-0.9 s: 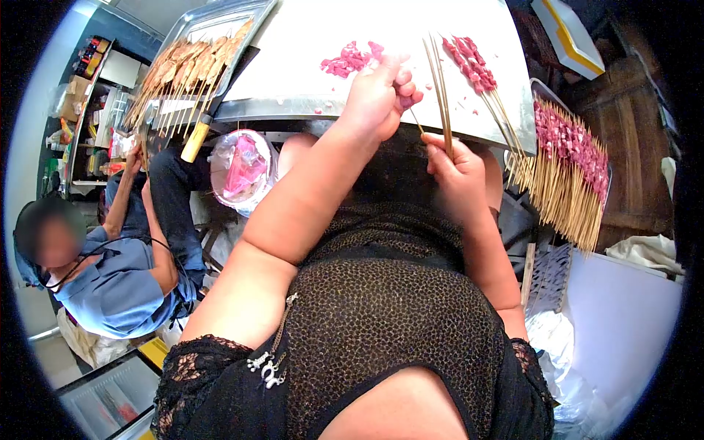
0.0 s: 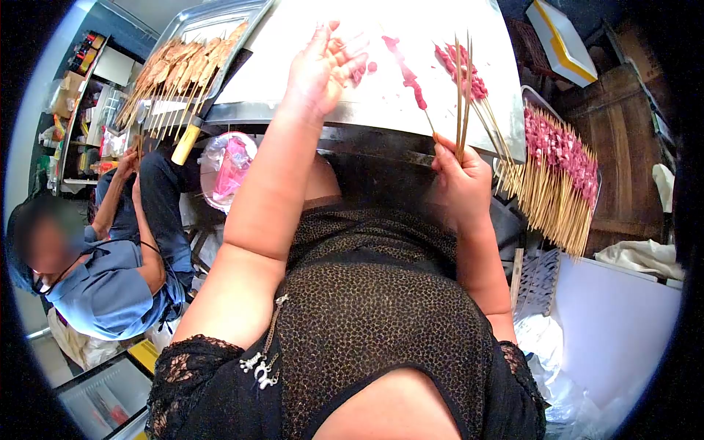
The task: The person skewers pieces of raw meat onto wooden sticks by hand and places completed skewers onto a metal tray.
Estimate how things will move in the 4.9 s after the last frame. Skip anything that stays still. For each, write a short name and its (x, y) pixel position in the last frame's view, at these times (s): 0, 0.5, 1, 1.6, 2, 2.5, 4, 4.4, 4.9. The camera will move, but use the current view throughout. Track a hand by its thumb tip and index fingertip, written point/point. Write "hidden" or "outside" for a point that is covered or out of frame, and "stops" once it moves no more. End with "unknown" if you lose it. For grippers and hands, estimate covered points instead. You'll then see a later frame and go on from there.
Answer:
bunch of bare wooden sticks: (462, 101) (502, 81) (439, 93) (450, 97) (437, 100) (437, 101) (462, 99) (455, 100) (423, 100)
single wooden skewer: hidden hidden (427, 109) (419, 109) (399, 102) (399, 102) (427, 92) (422, 103) (383, 100)
small piece of raw meat: hidden hidden (329, 35) (363, 39) (365, 49) (362, 50) (426, 94) (420, 98) (387, 107)
left hand: (318, 25)/(342, 24) (334, 35)/(329, 33) (335, 32)/(339, 33) (364, 47)/(367, 50) (355, 40)/(373, 49) (356, 45)/(372, 50) (377, 78)/(383, 73) (339, 55)/(338, 57) (344, 45)/(354, 47)
right hand: (440, 149)/(436, 138) (500, 126)/(502, 121) (442, 140)/(432, 147) (436, 141)/(430, 133) (425, 147)/(421, 139) (428, 149)/(425, 140) (442, 136)/(437, 129) (437, 138)/(432, 130) (411, 144)/(406, 136)

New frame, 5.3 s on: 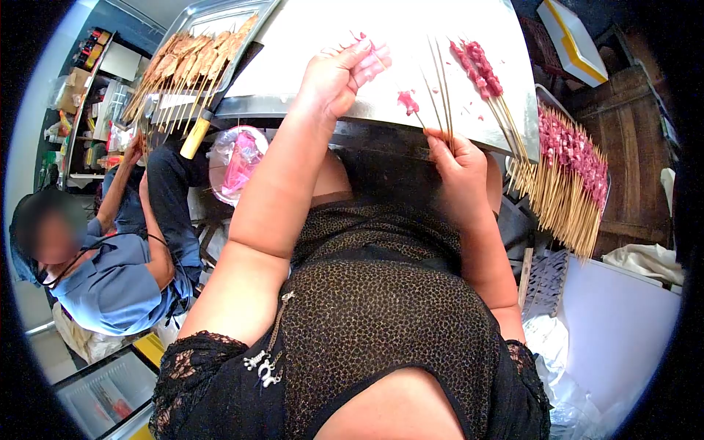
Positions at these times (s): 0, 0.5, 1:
small piece of raw meat: (363, 41) (371, 48) (379, 65)
left hand: (365, 42)/(373, 45) (378, 49)/(387, 52) (368, 46)/(382, 48)

